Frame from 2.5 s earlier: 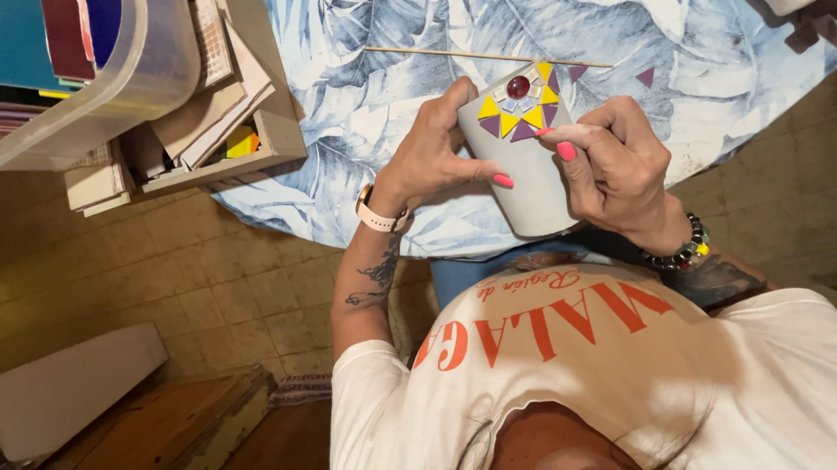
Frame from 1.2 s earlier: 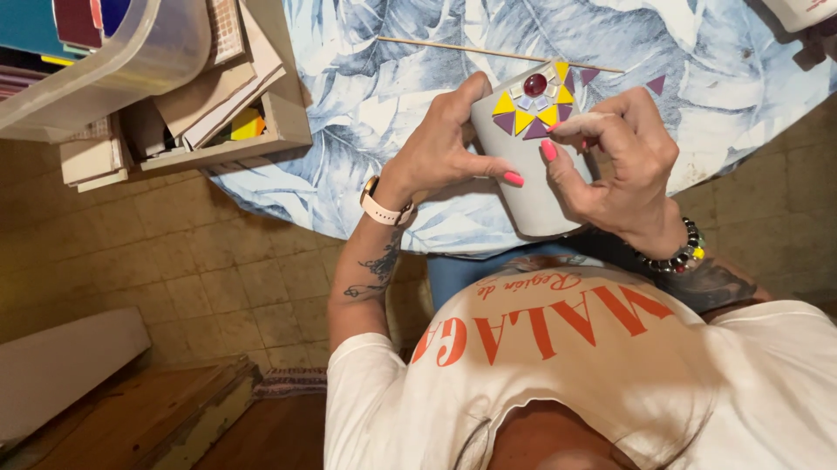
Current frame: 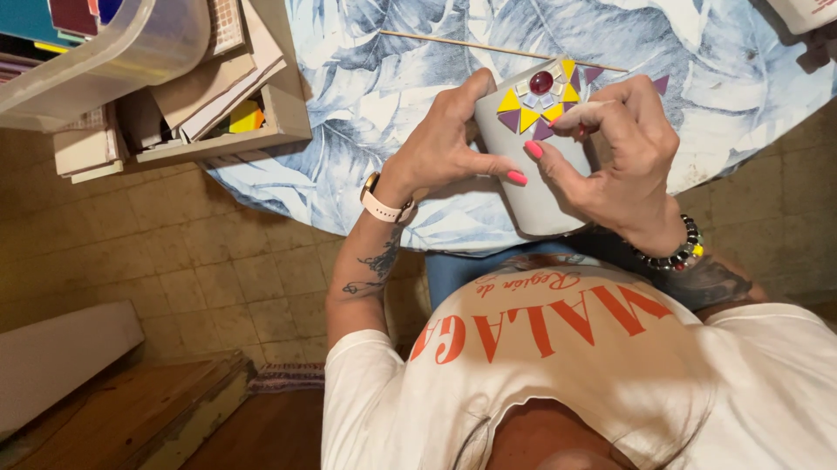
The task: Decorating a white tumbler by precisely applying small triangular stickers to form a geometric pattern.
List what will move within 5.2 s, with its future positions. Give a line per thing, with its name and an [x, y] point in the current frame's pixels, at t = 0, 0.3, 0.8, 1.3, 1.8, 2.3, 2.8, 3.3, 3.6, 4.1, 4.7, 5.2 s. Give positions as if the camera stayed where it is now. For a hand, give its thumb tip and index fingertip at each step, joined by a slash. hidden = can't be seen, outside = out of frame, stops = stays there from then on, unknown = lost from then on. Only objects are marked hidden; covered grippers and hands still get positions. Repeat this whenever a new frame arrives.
left hand: [527, 178]/[487, 116] [529, 179]/[491, 115] [529, 182]/[487, 116] [529, 182]/[491, 118] [526, 180]/[488, 116] [527, 182]/[487, 118] [527, 183]/[485, 118] [528, 184]/[488, 121] [526, 184]/[487, 121] [528, 193]/[487, 127] stops
right hand: [533, 137]/[566, 121] [528, 134]/[565, 121] [514, 149]/[567, 125] [537, 145]/[565, 128] [554, 146]/[563, 129] [541, 140]/[562, 130] [544, 135]/[561, 127] [543, 132]/[562, 126] [563, 145]/[594, 114] [562, 161]/[559, 156] [558, 171]/[558, 157] [547, 189]/[564, 149]

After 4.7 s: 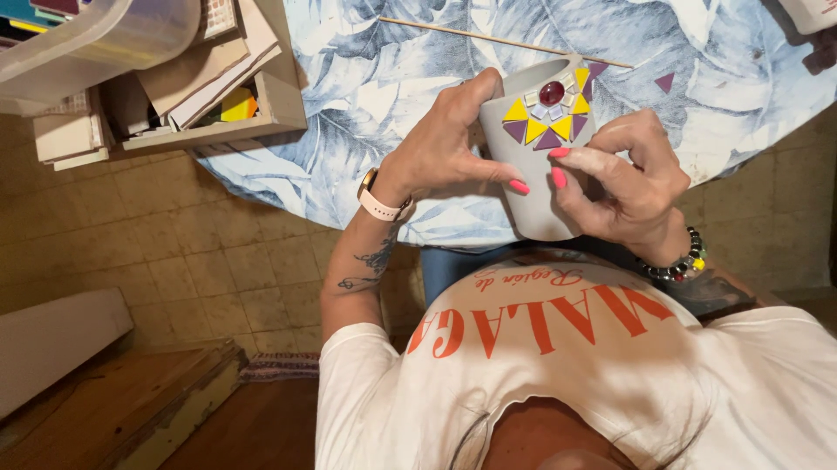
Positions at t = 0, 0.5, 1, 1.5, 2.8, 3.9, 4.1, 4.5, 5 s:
right hand: [559, 163]/[560, 149] [547, 182]/[565, 141] [560, 180]/[568, 130] [550, 149]/[603, 141] [569, 121]/[552, 110] [538, 157]/[549, 137] [542, 152]/[550, 137] [550, 149]/[537, 150] [553, 141]/[541, 141]

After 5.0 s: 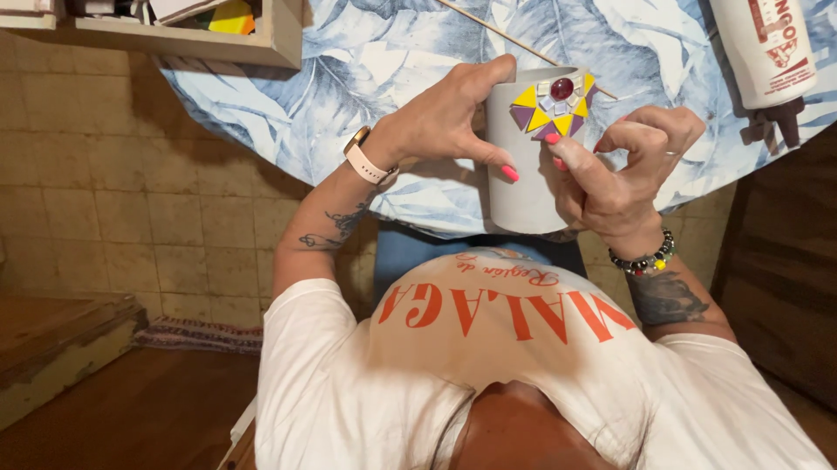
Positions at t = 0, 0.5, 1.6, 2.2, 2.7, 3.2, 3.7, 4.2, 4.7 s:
left hand: [522, 174]/[496, 101] [521, 177]/[497, 104] [522, 178]/[494, 103] [520, 179]/[496, 103] [521, 180]/[496, 104] [521, 179]/[496, 102] [516, 168]/[501, 101] [512, 163]/[529, 92] [516, 162]/[519, 93]
right hand: [558, 143]/[552, 138] [594, 161]/[576, 148] [574, 151]/[565, 147] [574, 148]/[566, 150] [558, 148]/[552, 151] [562, 153]/[550, 150] [610, 181]/[594, 173] [559, 185]/[571, 176] [561, 137]/[576, 150]

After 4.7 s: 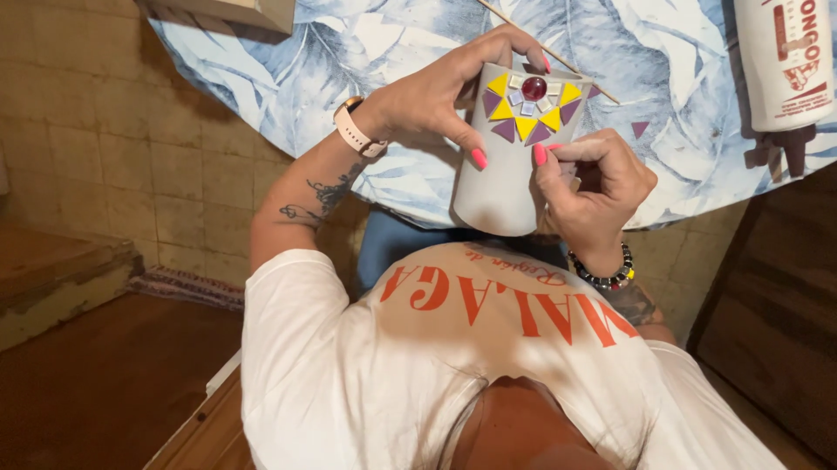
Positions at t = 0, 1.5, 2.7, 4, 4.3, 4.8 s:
left hand: [489, 164]/[503, 91] [492, 161]/[509, 93] [492, 163]/[503, 93] [494, 161]/[528, 82] [494, 161]/[522, 85] [492, 163]/[531, 82]
right hand: [546, 142]/[559, 158] [555, 137]/[570, 152] [558, 138]/[566, 140] [558, 130]/[566, 138] stops

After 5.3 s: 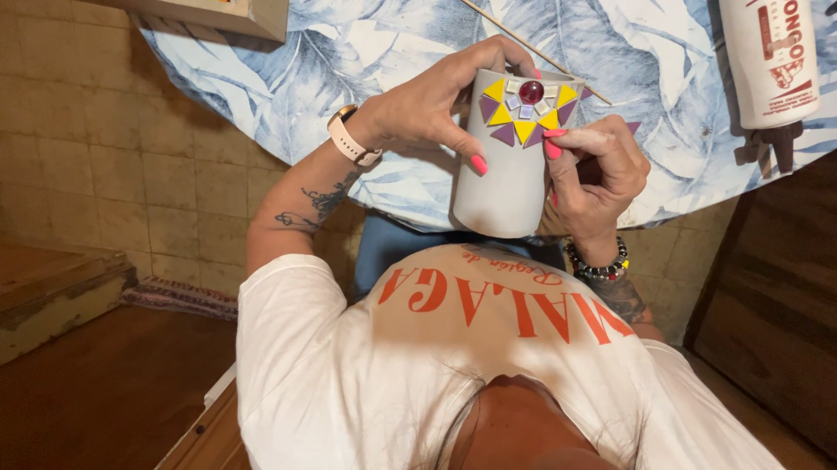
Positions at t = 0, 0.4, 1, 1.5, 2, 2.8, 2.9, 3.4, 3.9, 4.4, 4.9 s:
white tumbler with mosaic pattern: [513, 153] [512, 153] [503, 159] [520, 163] [523, 163] [523, 162] [524, 162] [525, 162] [499, 158] [496, 164] [529, 192]
left hand: [491, 168]/[526, 85] [493, 171]/[526, 77] [484, 175]/[505, 100] [493, 167]/[495, 110] [497, 174]/[496, 108] [495, 170]/[495, 106] [496, 172]/[495, 108] [499, 174]/[499, 110] [482, 179]/[520, 83] [481, 182]/[516, 86] [510, 221]/[529, 80]
right hand: [551, 139]/[555, 138] [585, 156]/[586, 154] [552, 175]/[542, 149] [515, 176]/[560, 173] [523, 168]/[550, 174] [525, 171]/[553, 172] [525, 170]/[553, 174] [529, 170]/[562, 167] [557, 166]/[553, 152] [558, 171]/[553, 154] [512, 221]/[550, 156]

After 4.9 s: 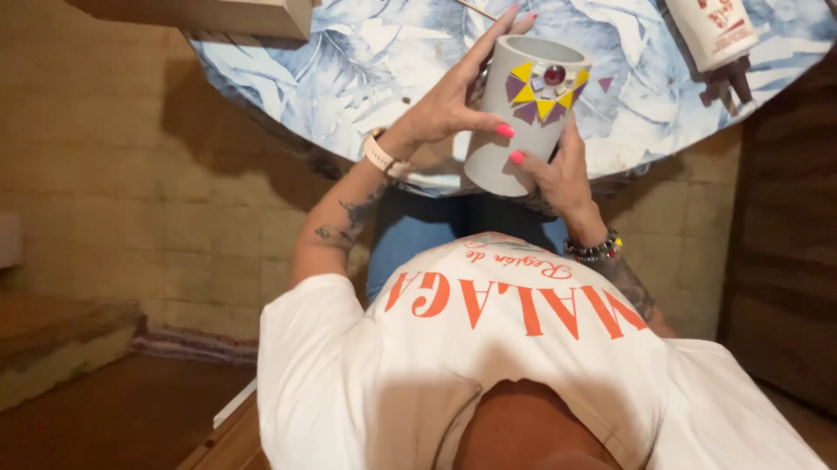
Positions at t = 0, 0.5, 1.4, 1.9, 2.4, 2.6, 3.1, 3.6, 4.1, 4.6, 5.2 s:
white tumbler with mosaic pattern: [524, 116] [520, 123] [513, 96] [518, 99] [511, 96] [511, 99] [509, 99] [509, 97] [503, 96] [505, 102] [499, 104]
left hand: [510, 129]/[513, 9] [507, 141]/[500, 84] [508, 120]/[471, 61] [510, 121]/[475, 62] [507, 114]/[483, 59] [508, 120]/[474, 61] [505, 120]/[474, 62] [507, 119]/[477, 61] [504, 121]/[476, 63] [525, 120]/[466, 61] [516, 126]/[444, 74]
right hand: [513, 150]/[539, 100] [510, 148]/[541, 98] [517, 120]/[528, 74] [532, 115]/[535, 70] [547, 97]/[534, 90] [543, 95]/[532, 86] [536, 100]/[526, 87] [543, 101]/[535, 88] [525, 99]/[522, 88] [520, 100]/[514, 84] [516, 109]/[517, 100]

